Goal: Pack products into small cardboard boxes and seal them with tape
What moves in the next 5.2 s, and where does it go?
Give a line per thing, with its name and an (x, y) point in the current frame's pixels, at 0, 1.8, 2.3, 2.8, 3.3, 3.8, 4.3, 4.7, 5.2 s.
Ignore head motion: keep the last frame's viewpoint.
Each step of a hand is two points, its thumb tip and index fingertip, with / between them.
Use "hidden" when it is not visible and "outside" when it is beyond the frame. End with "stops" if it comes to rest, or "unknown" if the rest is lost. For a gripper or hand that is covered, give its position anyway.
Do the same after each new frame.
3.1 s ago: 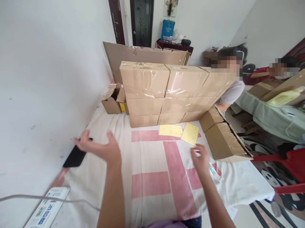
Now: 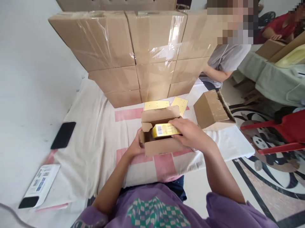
small brown cardboard box: (163, 133) hidden (166, 134) (157, 125) (158, 126) (159, 123) stops
yellow product carton: (165, 130) (162, 127) (173, 129) (173, 129) hidden hidden hidden hidden hidden
right hand: (175, 132)/(169, 125) (166, 128)/(161, 122) (194, 129)/(178, 123) (174, 119)/(178, 106) (190, 122)/(186, 117) (202, 138)/(198, 137) (199, 139)/(200, 145) (204, 138)/(203, 145) (204, 146)/(204, 152)

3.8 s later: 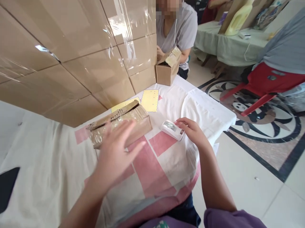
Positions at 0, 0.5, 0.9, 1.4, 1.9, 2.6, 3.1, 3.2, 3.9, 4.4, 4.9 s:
small brown cardboard box: (122, 125) (122, 125) (122, 125) (122, 125) (122, 125) (122, 125) (122, 125) (122, 125) (121, 131) (123, 131) (124, 132)
strip of clear tape: hidden hidden hidden hidden hidden (179, 128) (125, 129) (121, 126) (132, 114) stops
left hand: (143, 140)/(140, 125) (175, 128)/(174, 120) (180, 136)/(173, 121) (180, 137)/(173, 121) (180, 138)/(173, 121) (181, 141)/(180, 124) (124, 131)/(122, 133) (118, 128)/(115, 129) (131, 113)/(132, 112) (132, 113)/(134, 111) (134, 116)/(137, 110)
right hand: (179, 122)/(175, 123) (177, 125)/(180, 131) (181, 122)/(183, 129) (184, 130)/(187, 137) (184, 130)/(187, 137) (185, 134)/(184, 139) (129, 133)/(126, 136) (124, 126)/(121, 126) (139, 113)/(130, 103) (139, 113)/(132, 101) (140, 115)/(131, 101)

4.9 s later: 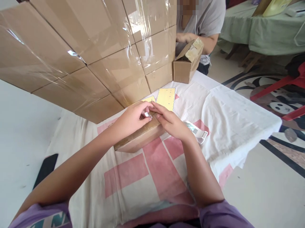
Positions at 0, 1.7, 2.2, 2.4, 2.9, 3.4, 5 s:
small brown cardboard box: (141, 133) (142, 132) (141, 132) (142, 132) (138, 143) hidden (206, 82)
left hand: (151, 117)/(154, 110) (152, 115)/(144, 115) (153, 116)/(143, 116) (153, 117)/(146, 115) (151, 133)/(153, 126) (113, 113)/(110, 111) unknown

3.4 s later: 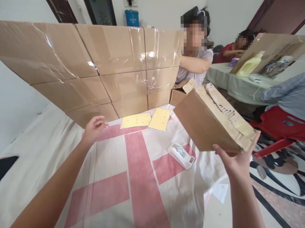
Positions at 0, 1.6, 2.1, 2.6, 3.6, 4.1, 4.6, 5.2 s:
small brown cardboard box: hidden hidden (6, 111) (15, 140) (92, 132) (90, 131) (85, 131) (82, 133)
blue snack bag: hidden hidden hidden hidden hidden hidden (20, 89) outside

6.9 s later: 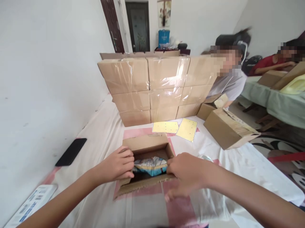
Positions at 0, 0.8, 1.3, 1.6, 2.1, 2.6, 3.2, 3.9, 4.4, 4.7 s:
small brown cardboard box: (149, 166) (145, 166) (147, 161) (147, 155) (148, 155) (149, 152) (146, 152) stops
left hand: (136, 174)/(129, 171) (132, 164)/(130, 163) (133, 143)/(124, 131) (130, 141)/(125, 129) (129, 151)/(137, 149) (155, 169)/(162, 153) (207, 190)/(212, 185) (214, 177)/(206, 153) (212, 179)/(206, 154) (210, 178)/(207, 155)
right hand: (164, 201)/(179, 184) (169, 196)/(161, 162) (167, 177)/(164, 158) (170, 163)/(166, 164) (170, 158)/(171, 160) (167, 156)/(174, 143) (228, 170)/(221, 168) (215, 166)/(212, 169) (215, 167)/(215, 174) (221, 168)/(221, 173)

